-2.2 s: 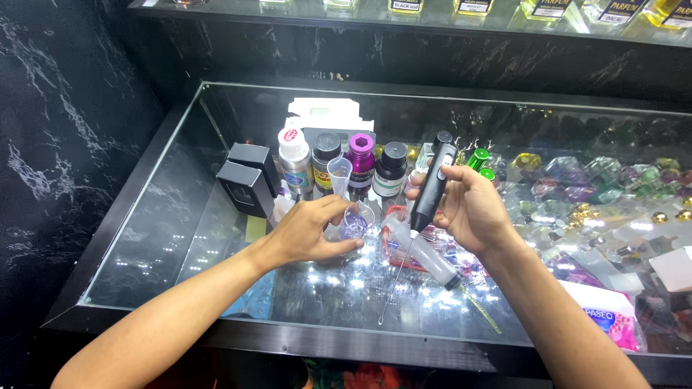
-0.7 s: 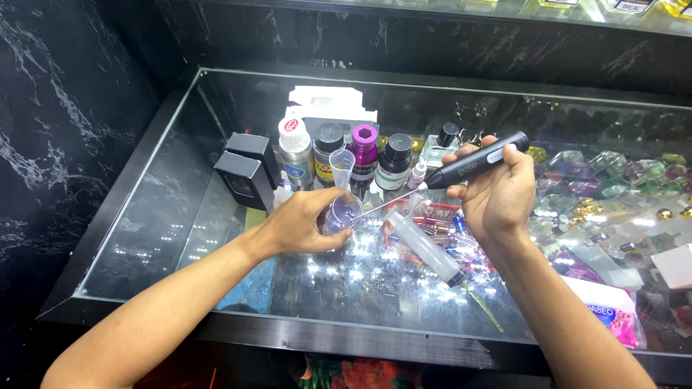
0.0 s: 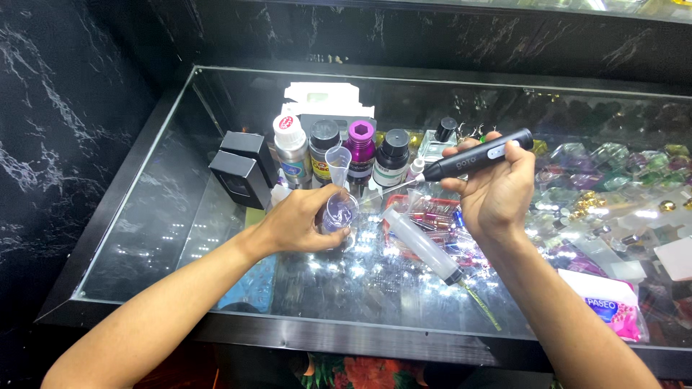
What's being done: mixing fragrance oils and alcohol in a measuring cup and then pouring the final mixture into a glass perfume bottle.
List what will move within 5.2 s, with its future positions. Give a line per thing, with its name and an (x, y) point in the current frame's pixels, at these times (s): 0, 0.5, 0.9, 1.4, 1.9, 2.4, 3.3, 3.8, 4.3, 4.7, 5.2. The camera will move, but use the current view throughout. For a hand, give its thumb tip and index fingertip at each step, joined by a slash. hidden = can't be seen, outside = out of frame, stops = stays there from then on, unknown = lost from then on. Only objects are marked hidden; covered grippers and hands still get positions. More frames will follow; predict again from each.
black handheld electric mixer: (469, 160) (470, 159) (469, 159) (460, 163) (456, 164) (452, 166) (448, 168) stops
right hand: (513, 143)/(488, 136) (516, 142)/(489, 135) (514, 142)/(488, 135) (502, 146)/(478, 135) (497, 148)/(474, 136) (489, 151)/(469, 138) (484, 153)/(466, 141) stops

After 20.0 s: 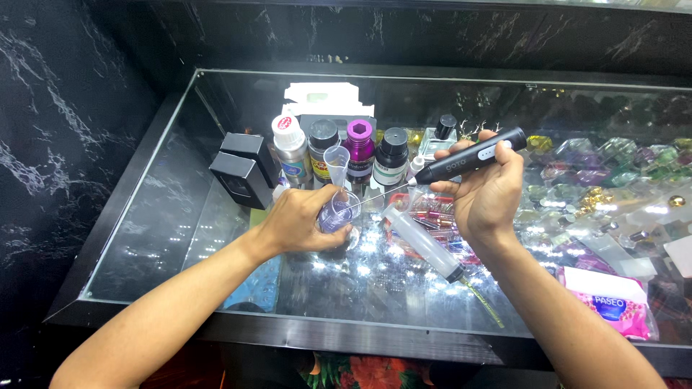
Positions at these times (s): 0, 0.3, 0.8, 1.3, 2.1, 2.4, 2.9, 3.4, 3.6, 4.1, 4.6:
black handheld electric mixer: (462, 161) (461, 160) (461, 161) (466, 159) (457, 160) (444, 169) (443, 195) (443, 201) hidden hidden hidden
right hand: (502, 145)/(481, 133) (503, 145)/(480, 133) (502, 145)/(480, 135) (504, 149)/(487, 133) (479, 129)/(470, 114) (431, 174)/(438, 141) (435, 207)/(439, 177) (436, 208)/(445, 188) (436, 183)/(444, 171) (438, 169)/(436, 129) (453, 167)/(446, 130)

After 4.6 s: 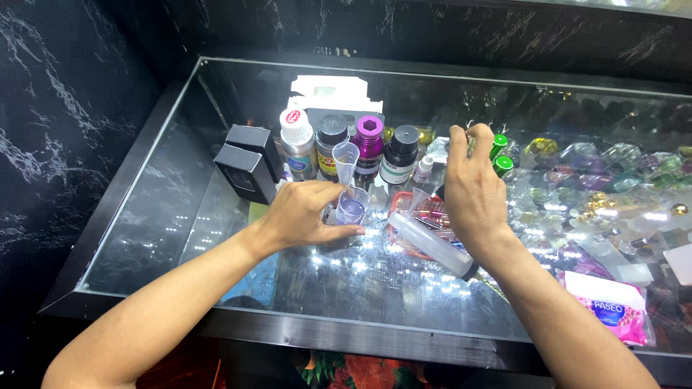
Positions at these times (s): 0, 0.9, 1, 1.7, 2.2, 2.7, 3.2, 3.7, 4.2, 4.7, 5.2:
small clear measuring cup: (350, 207) (349, 206) (349, 207) (349, 205) (347, 203) (346, 203) (340, 202) (335, 197) (337, 194) (355, 196) (368, 194)
square glass perfume bottle with black cap: (448, 147) (439, 179) (436, 184) (417, 203) (393, 192) (384, 194) (384, 194) (383, 196) (388, 204) (390, 211) (388, 212)
left hand: (363, 230)/(349, 198) (359, 228)/(344, 200) (361, 228)/(345, 200) (360, 226)/(341, 200) (355, 222)/(324, 210) (350, 224)/(322, 214) (346, 224)/(314, 217) (343, 211)/(307, 216) (342, 213)/(307, 218) (347, 215)/(324, 214) (356, 210)/(351, 205)
right hand: (464, 168)/(459, 130) (434, 174)/(448, 172) (431, 180)/(446, 177) (408, 198)/(414, 184) (397, 192)/(392, 164) (385, 219)/(416, 181) (417, 229)/(419, 187) (396, 201)/(393, 174) (394, 211)/(394, 186) (399, 215)/(391, 188) (399, 219)/(392, 193)

